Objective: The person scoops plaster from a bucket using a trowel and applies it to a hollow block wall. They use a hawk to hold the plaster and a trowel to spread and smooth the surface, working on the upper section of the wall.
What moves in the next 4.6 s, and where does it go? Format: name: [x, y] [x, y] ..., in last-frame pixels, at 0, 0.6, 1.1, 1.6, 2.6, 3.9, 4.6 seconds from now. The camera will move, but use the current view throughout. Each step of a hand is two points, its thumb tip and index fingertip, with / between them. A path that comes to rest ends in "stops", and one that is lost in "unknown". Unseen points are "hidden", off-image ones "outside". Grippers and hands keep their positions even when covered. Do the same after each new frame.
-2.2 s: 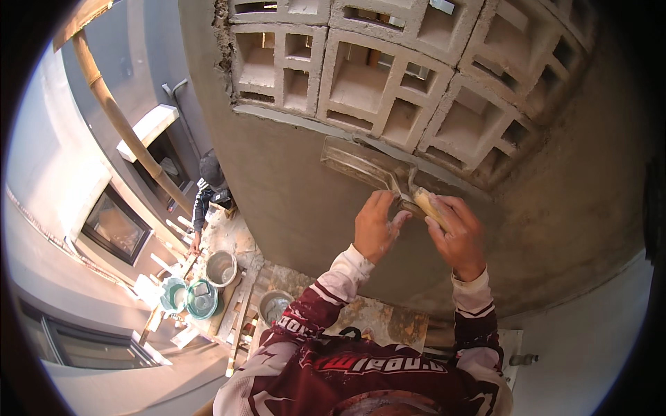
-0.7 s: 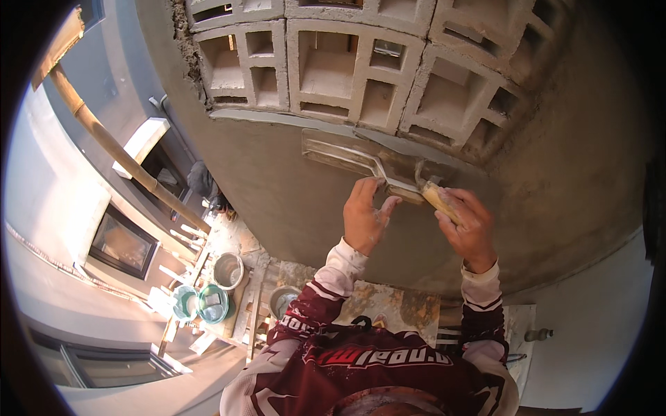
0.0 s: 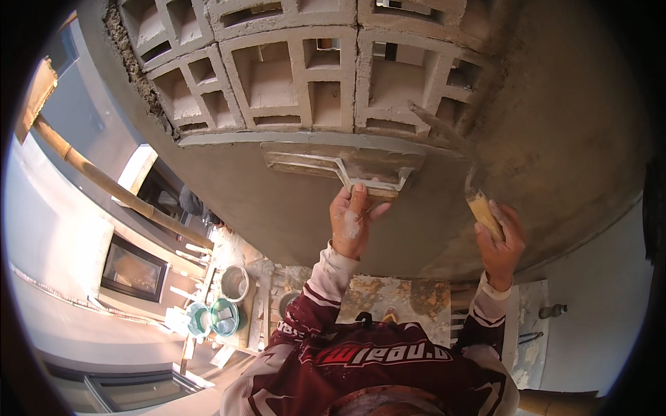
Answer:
rectangular plastering float: [341, 167] [334, 193] [412, 185] [418, 178] stops
pointed trowel with wooden handle: [464, 154] [487, 165] [531, 174] [530, 178] [513, 183] [469, 184] [493, 188]
left hand: [360, 185]/[369, 182] [344, 208]/[352, 204] [433, 211]/[435, 201] [439, 199]/[440, 192] [442, 197]/[442, 191] stops
right hand: [482, 226]/[491, 204] [497, 238]/[509, 218] [520, 248]/[536, 232] [522, 248]/[536, 233] [515, 249]/[529, 231] [490, 244]/[495, 228] [508, 254]/[516, 238]

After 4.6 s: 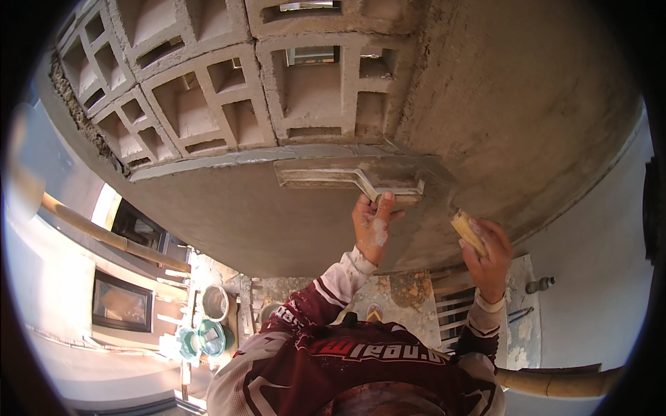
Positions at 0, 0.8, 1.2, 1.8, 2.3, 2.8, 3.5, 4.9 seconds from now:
pointed trowel with wooden handle: [439, 177] [409, 174] [402, 173] [429, 179] [423, 183] [396, 187] [390, 176] [400, 177]
right hand: [467, 244]/[473, 226] [450, 214]/[448, 202] [446, 216]/[443, 198] [467, 241]/[470, 220] [445, 261]/[451, 236] [413, 272]/[419, 244] [436, 242]/[432, 219] [441, 247]/[443, 227]

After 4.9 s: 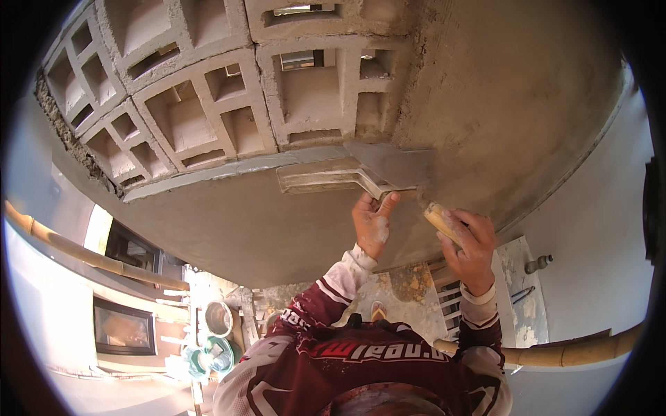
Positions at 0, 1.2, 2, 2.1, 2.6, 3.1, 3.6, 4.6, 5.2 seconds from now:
pointed trowel with wooden handle: [401, 173] [332, 170] [401, 174] [412, 173] [451, 187] [459, 175] [458, 162] [440, 155] [374, 165]
left hand: [395, 193]/[390, 187] [393, 201]/[390, 195] [393, 195]/[389, 187] [394, 194]/[389, 187] [392, 194]/[389, 191] [390, 193]/[388, 192] [389, 194]/[385, 191] [382, 199]/[377, 192] [391, 196]/[386, 188]
right hand: [447, 235]/[448, 216] [399, 219]/[389, 199] [450, 228]/[445, 207] [456, 231]/[452, 211] [483, 255]/[485, 232] [486, 242]/[492, 218] [490, 215]/[492, 194] [489, 190]/[481, 167] [420, 203]/[415, 176]

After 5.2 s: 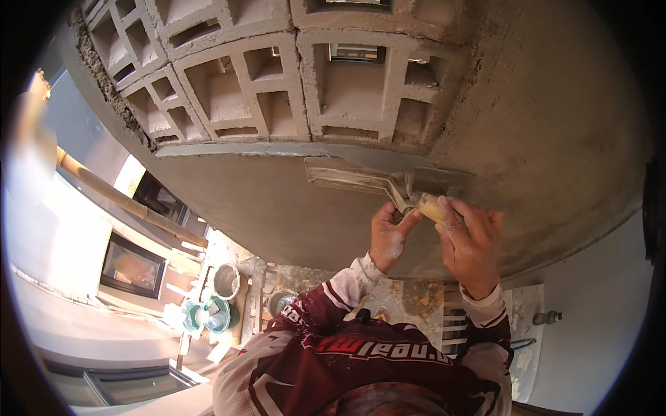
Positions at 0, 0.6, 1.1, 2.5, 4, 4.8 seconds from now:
rectangular plastering float: [380, 181] [384, 180] [380, 181] [277, 255] [250, 291] [252, 273]
pointed trowel with wooden handle: [406, 177] [395, 188] [430, 191] [334, 243] [292, 251] [443, 205]
left hand: [418, 212]/[416, 202] [420, 213]/[418, 201] [415, 209]/[413, 201] [269, 264]/[277, 250] [257, 301]/[263, 298] [249, 276]/[250, 289]
right hand: [444, 227]/[444, 199] [441, 235]/[436, 208] [463, 243]/[463, 217] [357, 280]/[356, 259] [334, 269]/[334, 280] [419, 240]/[428, 232]

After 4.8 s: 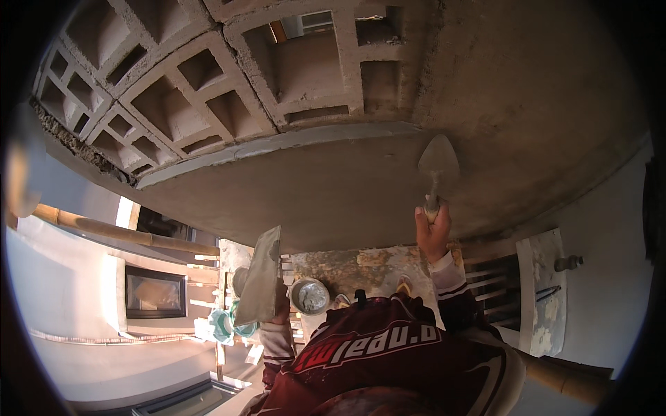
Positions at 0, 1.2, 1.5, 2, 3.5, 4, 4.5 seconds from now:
rectangular plastering float: [261, 277] [263, 275] [264, 273] [267, 273] [275, 277] [277, 276] [273, 280]
pointed trowel with wooden handle: [438, 166] [430, 143] [424, 145] [388, 167] [367, 151] [319, 174] [326, 157]
left hand: [258, 281]/[262, 293] [258, 281]/[265, 279] [258, 279]/[267, 277] [259, 278]/[267, 277] [293, 282]/[291, 277] [296, 281]/[289, 274] [267, 286]/[274, 278]
right hand: [420, 208]/[428, 197] [408, 194]/[415, 187] [401, 197]/[409, 190] [387, 208]/[396, 201] [359, 202]/[370, 195] [331, 214]/[342, 205] [323, 208]/[335, 198]

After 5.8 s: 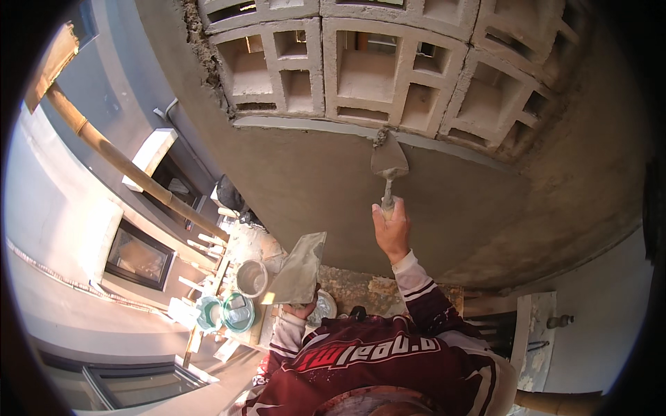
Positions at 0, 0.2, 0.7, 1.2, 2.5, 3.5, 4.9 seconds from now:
rectangular plastering float: [298, 270] [296, 270] [290, 272] [287, 280] [256, 324] [211, 210] [193, 66]
pointed trowel with wooden handle: [389, 162] [357, 171] [331, 206] [319, 259] [304, 260] [315, 232] [302, 225]
left hand: [288, 273]/[299, 268] [284, 275]/[295, 268] [283, 278]/[293, 273] [282, 288]/[290, 280] [253, 364]/[256, 355] [204, 216]/[210, 209] [200, 86]/[184, 85]
right hand: [375, 207]/[386, 200] [360, 213]/[371, 205] [346, 249]/[351, 235] [340, 278]/[337, 266] [330, 265]/[328, 255] [327, 263]/[329, 246] [315, 258]/[314, 243]

